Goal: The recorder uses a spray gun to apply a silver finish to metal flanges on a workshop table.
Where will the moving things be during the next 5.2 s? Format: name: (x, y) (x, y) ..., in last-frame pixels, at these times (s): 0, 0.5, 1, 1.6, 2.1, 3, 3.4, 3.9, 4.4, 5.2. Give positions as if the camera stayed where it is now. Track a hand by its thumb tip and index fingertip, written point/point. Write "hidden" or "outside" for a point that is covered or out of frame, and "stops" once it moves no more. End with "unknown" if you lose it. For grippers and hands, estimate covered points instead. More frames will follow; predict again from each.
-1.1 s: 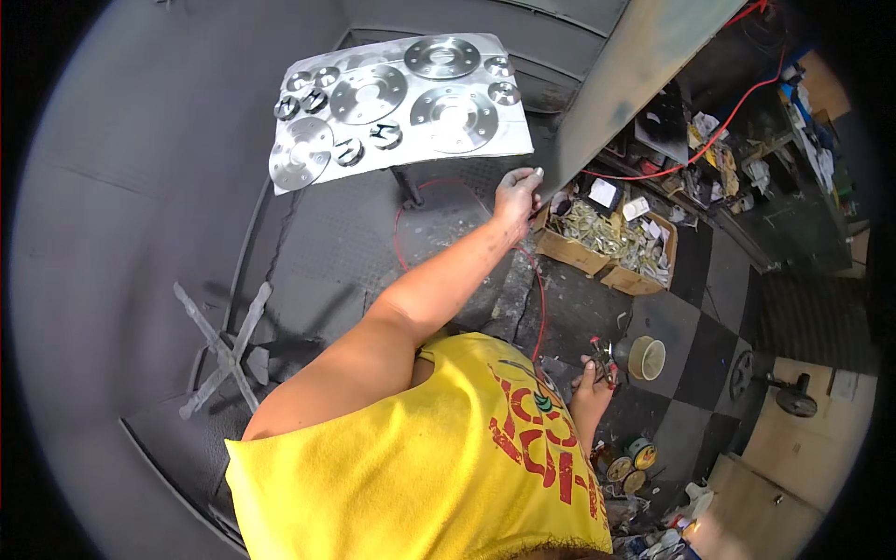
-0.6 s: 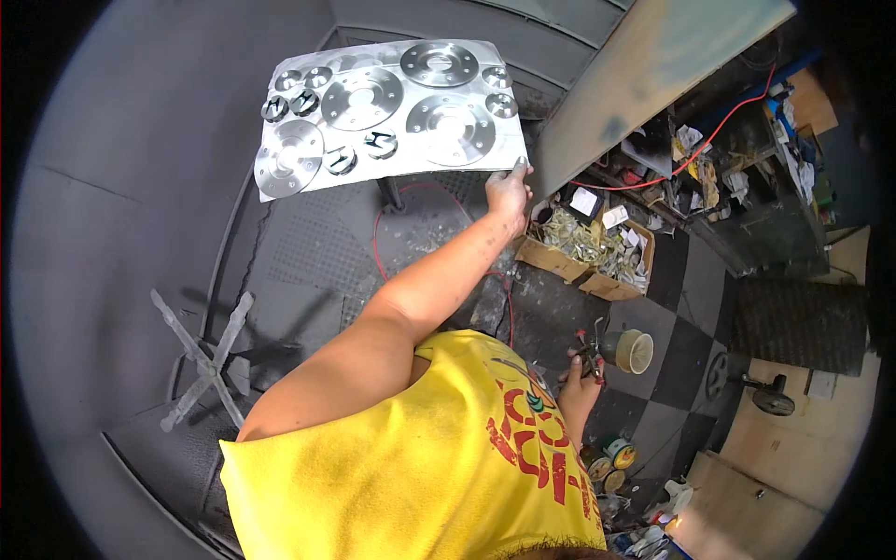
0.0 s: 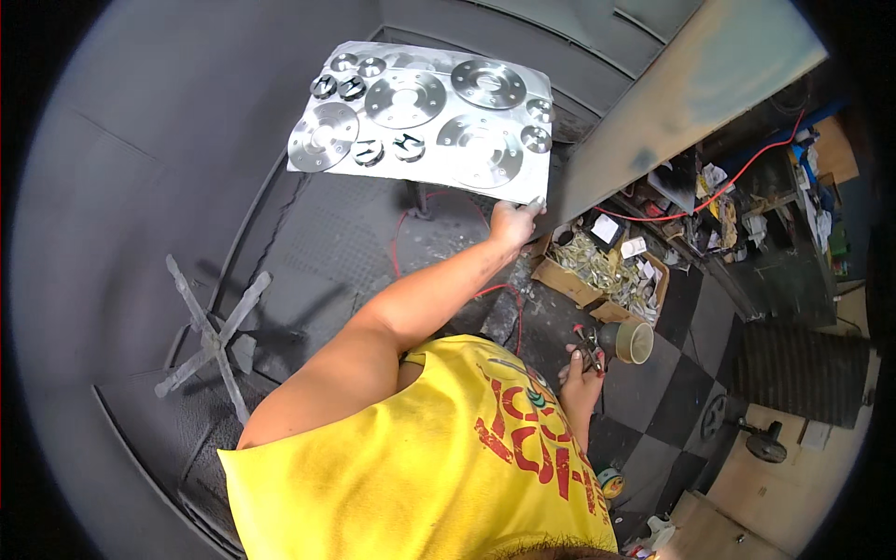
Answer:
silver board with metal flanges: (424, 120) (429, 129) (429, 137) stops
spray gun with paint cup: (603, 346) (599, 319) (658, 286) (687, 256) (670, 253) (618, 173) (529, 193) (654, 193) (641, 157) (617, 121)
left hand: (541, 199)/(543, 205) (502, 230)/(501, 235) (435, 251)/(435, 254) (397, 249)/(396, 253) (384, 324)/(384, 338) (392, 353)/(398, 365) (388, 347)/(388, 355) (385, 332)/(379, 329) stops
right hand: (580, 352)/(578, 348) (576, 327)/(573, 323) (631, 310)/(629, 296) (668, 284)/(673, 263) (652, 283)/(654, 262) (596, 206)/(599, 185) (526, 232)/(527, 207) (630, 222)/(632, 211) (618, 181)/(624, 171) (598, 144)/(589, 147)

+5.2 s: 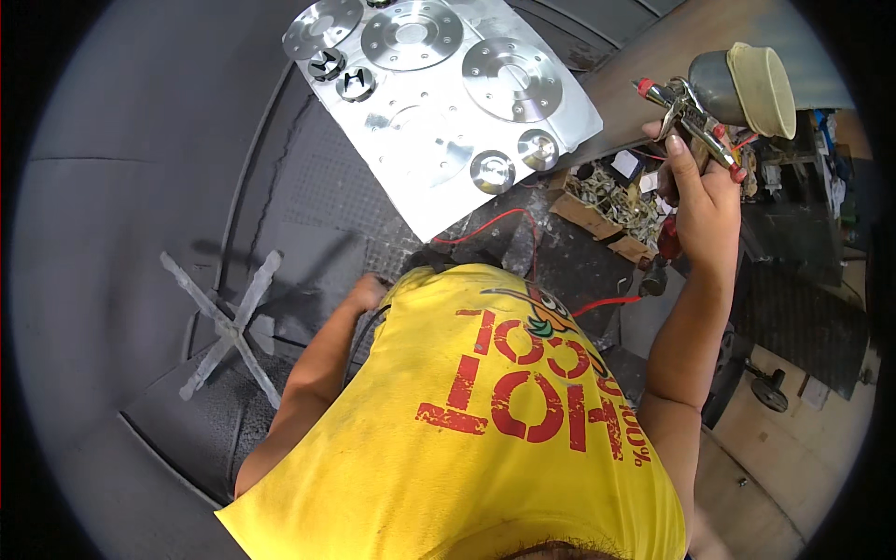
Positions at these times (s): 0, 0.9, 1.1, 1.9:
spray gun with paint cup: (699, 109) (557, 9) outside (522, 2)
left hand: (395, 293)/(392, 288) (385, 304)/(381, 302) (377, 297)/(374, 296) (378, 287)/(376, 291)
right hand: (675, 135)/(657, 130) (543, 55)/(548, 51) (574, 23)/(579, 19) (512, 54)/(512, 36)

